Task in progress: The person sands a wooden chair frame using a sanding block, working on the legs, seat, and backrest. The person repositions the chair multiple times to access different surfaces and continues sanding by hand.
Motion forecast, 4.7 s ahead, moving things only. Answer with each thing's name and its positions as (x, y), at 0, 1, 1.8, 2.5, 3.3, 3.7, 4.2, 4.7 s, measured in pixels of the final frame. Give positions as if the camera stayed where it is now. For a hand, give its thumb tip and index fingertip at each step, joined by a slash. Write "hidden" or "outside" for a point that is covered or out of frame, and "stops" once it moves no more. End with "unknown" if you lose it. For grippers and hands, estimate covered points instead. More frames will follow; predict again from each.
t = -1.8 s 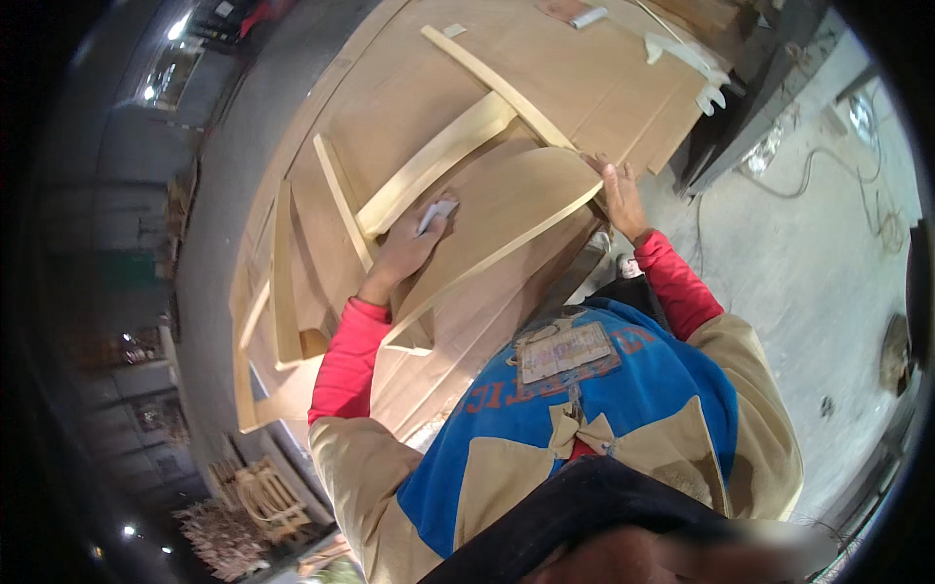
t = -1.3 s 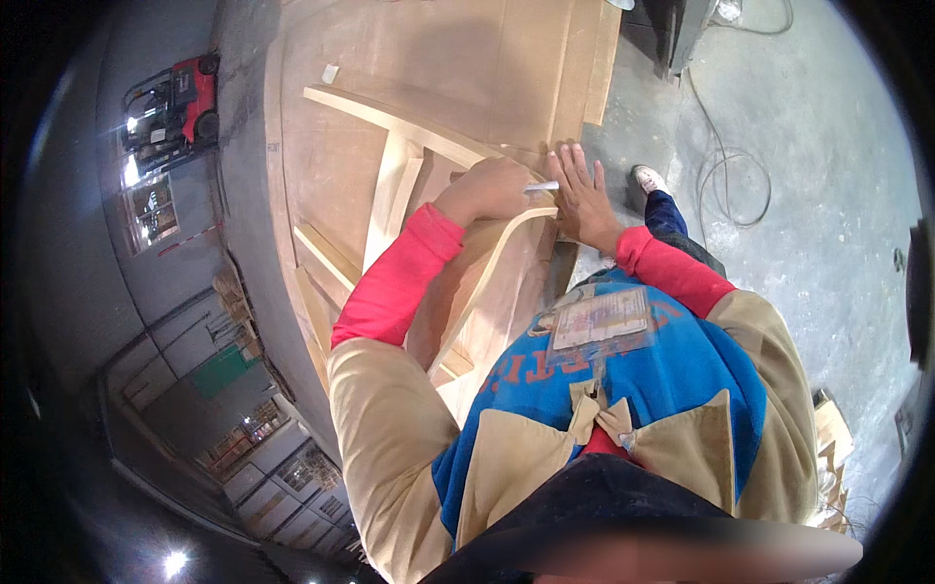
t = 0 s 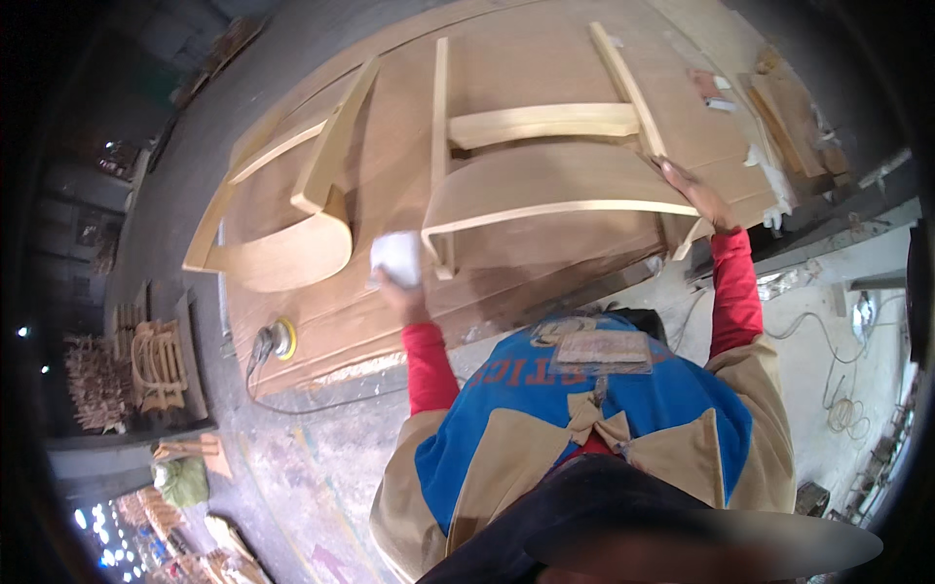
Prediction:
wooden chair frame with curved backrest: (546, 140) (556, 139) (606, 133) (591, 134) (565, 134) (556, 131) (547, 140) (550, 136)
small gray-white sanding block: (394, 258) (385, 231) (662, 195) (649, 181) (448, 125) (405, 207) stops
left hand: (387, 259)/(391, 249) (382, 235)/(385, 235) (657, 196)/(639, 191) (657, 185)/(638, 184) (460, 125)/(458, 127) (402, 199)/(425, 190) (405, 202)/(422, 195) (410, 200)/(428, 191)
right hand: (663, 165)/(653, 161) (677, 198)/(665, 207) (654, 247)/(671, 224) (628, 263)/(652, 224) (641, 255)/(664, 222) (672, 216)/(676, 189) (542, 217)/(544, 193) (669, 242)/(684, 227)

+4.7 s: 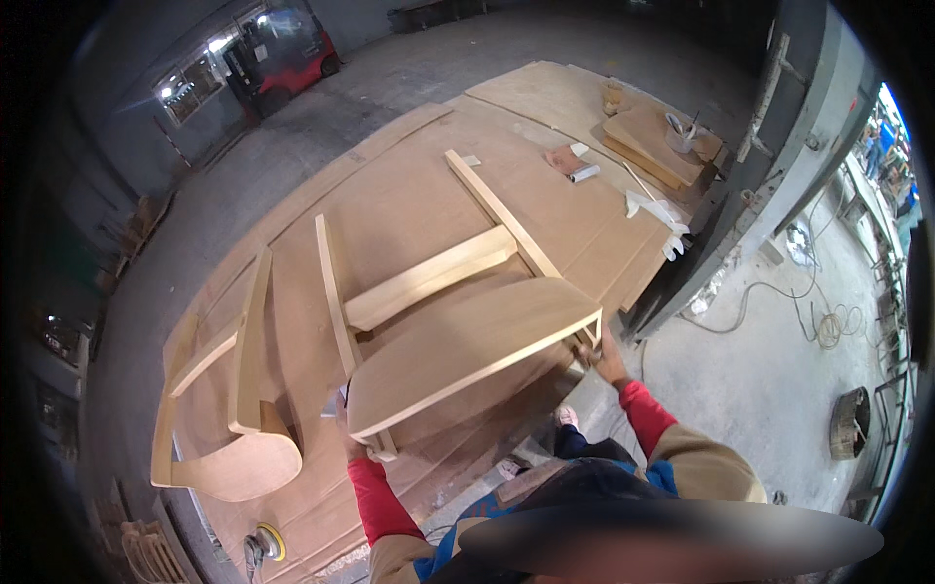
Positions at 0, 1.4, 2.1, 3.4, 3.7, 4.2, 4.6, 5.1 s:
wooden chair frame with curved backrest: (438, 292) (432, 193) (606, 181) (490, 208) (491, 196) (462, 201) (473, 183) (475, 164)
small gray-white sanding block: (336, 403) (59, 359) (197, 65) hidden hidden hidden hidden hidden
left hand: (336, 394)/(350, 379) (70, 344)/(69, 354) outside outside (149, 74)/(121, 63) (163, 82)/(136, 50) (198, 3)/(175, 2) outside
right hand: (586, 336)/(594, 314) outside outside outside outside outside outside outside

